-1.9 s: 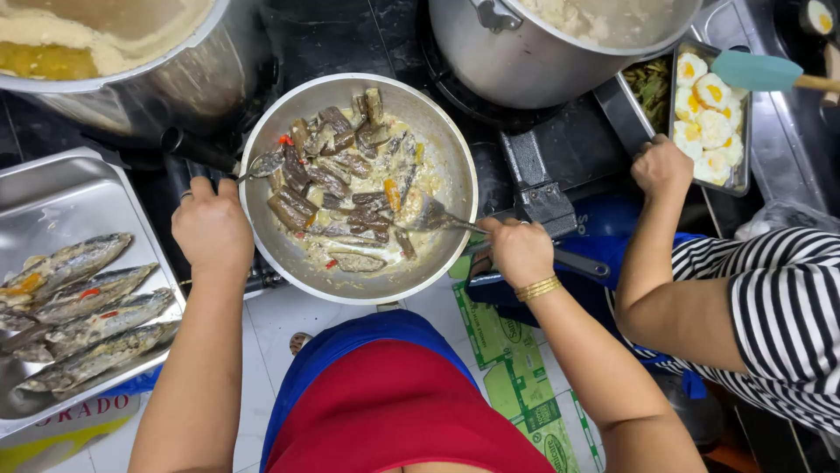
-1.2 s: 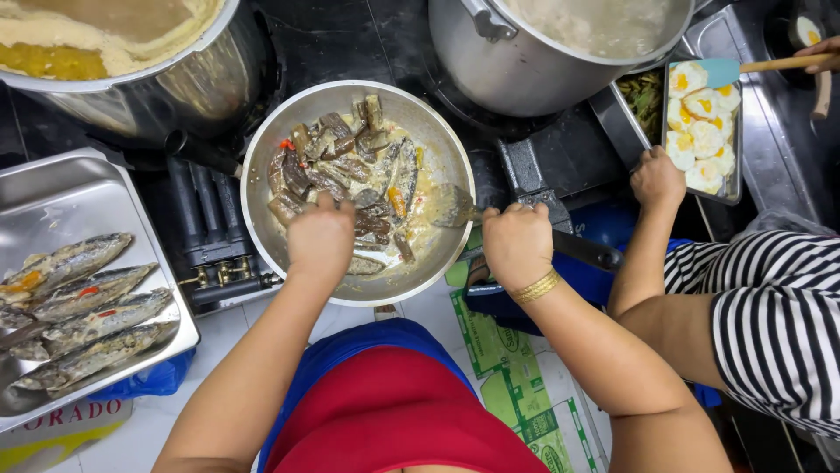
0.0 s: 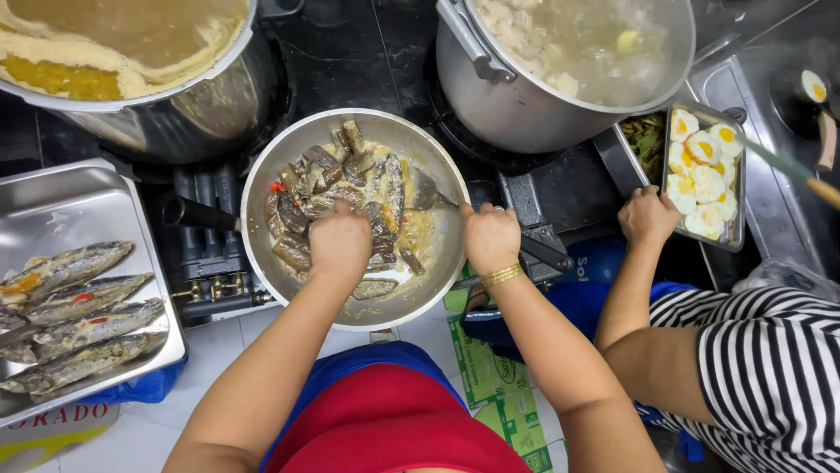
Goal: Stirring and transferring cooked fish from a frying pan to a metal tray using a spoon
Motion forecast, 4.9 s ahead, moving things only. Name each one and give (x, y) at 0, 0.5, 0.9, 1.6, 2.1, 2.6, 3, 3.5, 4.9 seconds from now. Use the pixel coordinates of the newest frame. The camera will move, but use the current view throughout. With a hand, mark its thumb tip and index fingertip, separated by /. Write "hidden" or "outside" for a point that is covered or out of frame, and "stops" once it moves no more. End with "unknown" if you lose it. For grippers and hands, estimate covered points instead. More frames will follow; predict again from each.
metal skimmer with black handle: (475, 215) (469, 227) (470, 226) (487, 226) (456, 221) (237, 222) (121, 229) (59, 213) (15, 223)
small metal spoon: hidden (360, 216) (369, 207) (374, 187) hidden hidden hidden hidden outside
cooked fish with orange pepper strip: (392, 192) (394, 196) (396, 194) (403, 191) (361, 195) (104, 235) outside outside outside
left hand: (355, 226)/(355, 229) (358, 226)/(357, 227) (373, 217)/(372, 215) (382, 204)/(379, 206) (349, 199)/(350, 206) outside/(1, 257) outside outside outside
right hand: (470, 216)/(468, 216) (474, 232)/(459, 221) (469, 232)/(459, 221) (489, 230)/(474, 220) (459, 226)/(444, 215) (235, 229)/(218, 215) (114, 235)/(106, 228) (47, 218)/(51, 217) outside/(17, 223)

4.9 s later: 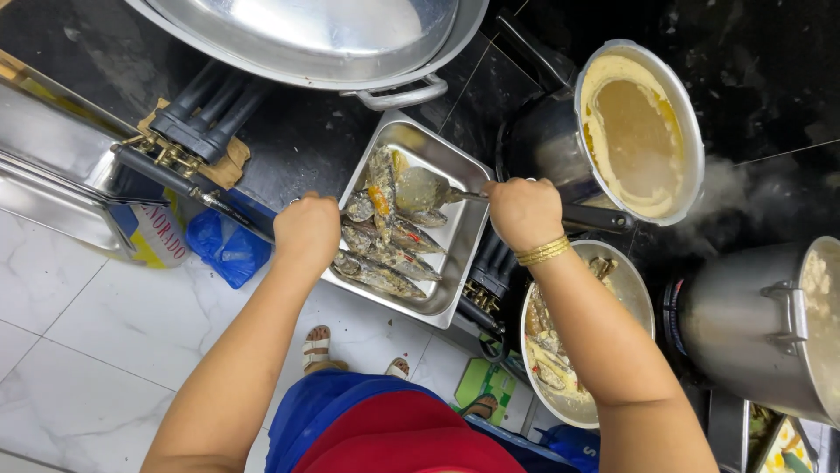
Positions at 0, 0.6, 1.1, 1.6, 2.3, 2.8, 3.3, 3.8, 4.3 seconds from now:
metal skimmer with black handle: (499, 201) (496, 151) (471, 155) (475, 156) (472, 161) (500, 183) (518, 213) (711, 410) (710, 432)
small metal spoon: (333, 218) (341, 211) (347, 205) (345, 176) (332, 192) (341, 194) (381, 186) (540, 277) (562, 317)
cooked fish with orange pepper strip: (382, 192) (406, 179) (408, 182) (401, 183) (392, 180) (398, 184) stops
left hand: (323, 220)/(325, 223) (372, 202)/(376, 209) (334, 214)/(335, 214) (333, 183)/(335, 182) (313, 202)/(318, 193) (327, 202)/(330, 198) (362, 195)/(361, 198) (515, 282)/(526, 279) (556, 329)/(555, 330)
right hand: (499, 194)/(490, 197) (490, 147)/(485, 153) (463, 156)/(454, 150) (472, 159)/(462, 158) (468, 162)/(464, 162) (497, 180)/(494, 180) (521, 219)/(512, 208) (712, 417)/(710, 410) (705, 421)/(696, 422)

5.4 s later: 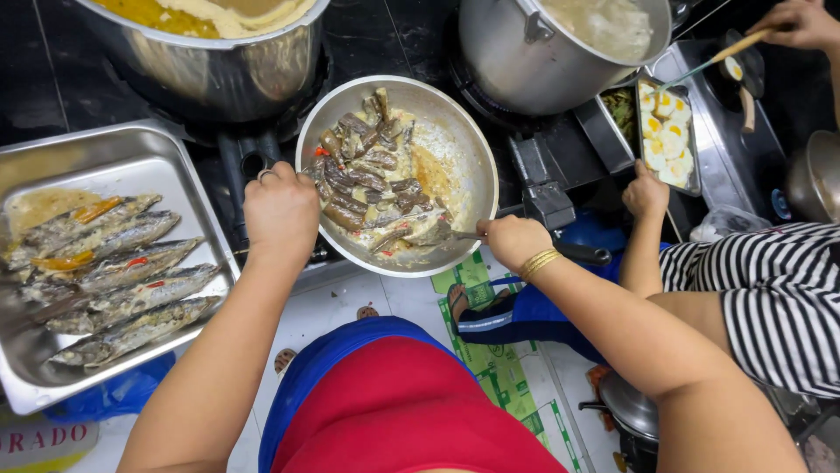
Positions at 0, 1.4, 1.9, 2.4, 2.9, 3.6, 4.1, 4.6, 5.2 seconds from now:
metal skimmer with black handle: (499, 239) (499, 243) (493, 245) (459, 253) (461, 266) (474, 272) (494, 277) (497, 256) (458, 227)
small metal spoon: (304, 184) (350, 239) (356, 238) (353, 247) (375, 189) hidden hidden hidden hidden
cooked fish with red chili bit: (407, 230) (400, 229) (400, 229) (397, 224) (409, 223) (409, 225) (430, 220) (437, 207) (339, 172)
left hand: (296, 181)/(295, 187) (348, 245)/(348, 249) (349, 249)/(350, 253) (345, 260)/(346, 264) (380, 204)/(382, 210) (366, 206)/(366, 211) (386, 206)/(387, 211) (395, 201)/(401, 202) (268, 173)/(275, 178)
right hand: (486, 238)/(483, 240) (492, 238)/(483, 241) (478, 243)/(473, 244) (445, 251)/(439, 245) (462, 276)/(457, 263) (476, 277)/(463, 267) (499, 283)/(487, 271) (510, 265)/(496, 248) (467, 234)/(449, 215)

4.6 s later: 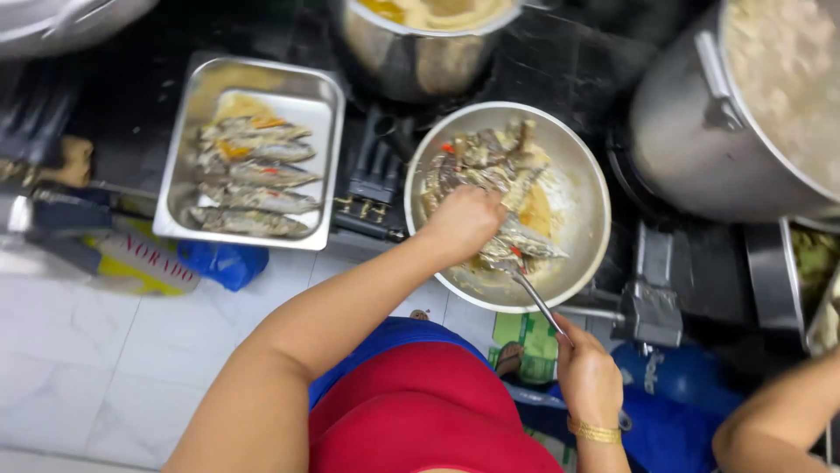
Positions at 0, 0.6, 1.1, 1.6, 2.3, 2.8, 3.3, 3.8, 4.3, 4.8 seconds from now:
metal skimmer with black handle: (554, 323) (516, 265) (316, 162) (301, 124) (296, 124) (299, 107) (329, 93) (301, 88) (310, 119) (433, 219)
small metal spoon: hidden hidden hidden hidden hidden hidden hidden (190, 85) (185, 100) (229, 128)
cooked fish with red chili bit: (518, 244) (465, 166) (300, 110) (296, 104) (267, 99) (281, 98) (280, 96) (270, 99) stops
left hand: (480, 218)/(485, 222) (373, 134)/(376, 141) (205, 78)/(206, 84) (209, 72)/(212, 76) (170, 78)/(174, 83) (203, 85)/(207, 92) (186, 75)/(192, 82) (199, 91)/(203, 98) (167, 110)/(172, 121) (211, 137)/(213, 123)
right hand: (562, 339)/(557, 315) (520, 275)/(513, 250) (320, 170)/(316, 156) (296, 124)/(296, 120) (292, 121)/(298, 123) (306, 99)/(309, 109) (328, 85)/(334, 101) (306, 92)/(304, 89) (326, 134)/(318, 121) (452, 257)/(443, 224)

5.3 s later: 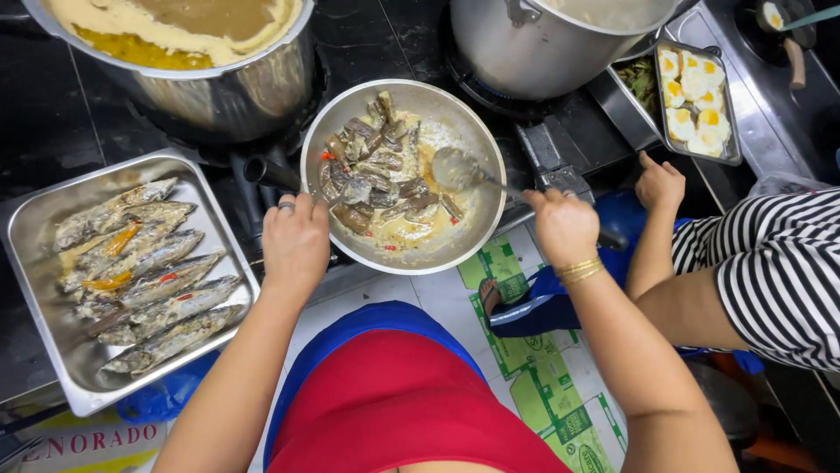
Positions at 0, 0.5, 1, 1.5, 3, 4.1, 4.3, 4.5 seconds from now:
metal skimmer with black handle: (522, 198) (547, 191) (525, 189) (520, 200) (485, 197) (515, 165) (486, 166) (490, 173)
small metal spoon: (331, 205) (383, 200) (354, 206) stops
left hand: (318, 208)/(321, 208) (379, 201)/(378, 204) (359, 220)/(358, 222) (355, 221)/(356, 222) stops
right hand: (541, 202)/(528, 200) (562, 198)/(550, 194) (531, 181)/(529, 191) (527, 198)/(519, 203) (485, 199)/(484, 199) (522, 168)/(514, 167) (493, 170)/(484, 167) (500, 177)/(484, 167)

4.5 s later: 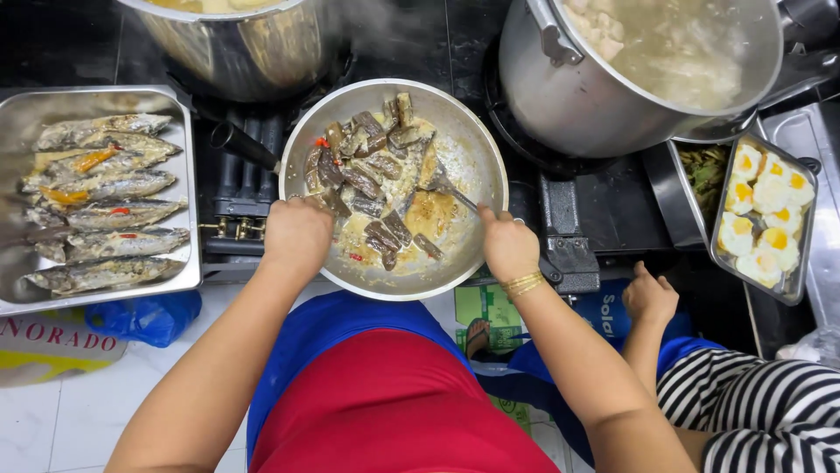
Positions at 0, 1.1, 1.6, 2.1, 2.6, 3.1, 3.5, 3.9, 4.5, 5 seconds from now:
metal skimmer with black handle: (486, 218) (507, 229) (483, 243) (320, 207) (204, 181) (169, 148) (112, 130) (130, 145) (187, 234) (514, 257)
small metal spoon: (324, 201) hidden hidden (107, 222) hidden hidden hidden hidden hidden (251, 210)
cooked fish coated in creamy sauce: (411, 176) (423, 186) (401, 195) (205, 156) (147, 167) (169, 166) stops
left hand: (317, 222)/(318, 222) (364, 227)/(373, 222) (340, 248)/(351, 233) (84, 244)/(85, 240) (76, 213)/(84, 218) (135, 200)/(141, 203) (123, 203)/(130, 208) (83, 174)/(90, 179) (21, 206)/(31, 208) (225, 217)/(234, 217)
right hand: (494, 226)/(481, 209) (519, 241)/(508, 221) (494, 255)/(487, 235) (331, 225)/(320, 195) (210, 187)/(202, 174) (161, 147)/(172, 149) (107, 131)/(116, 128) (123, 141)/(135, 142) (205, 252)/(200, 229) (518, 268)/(514, 251)

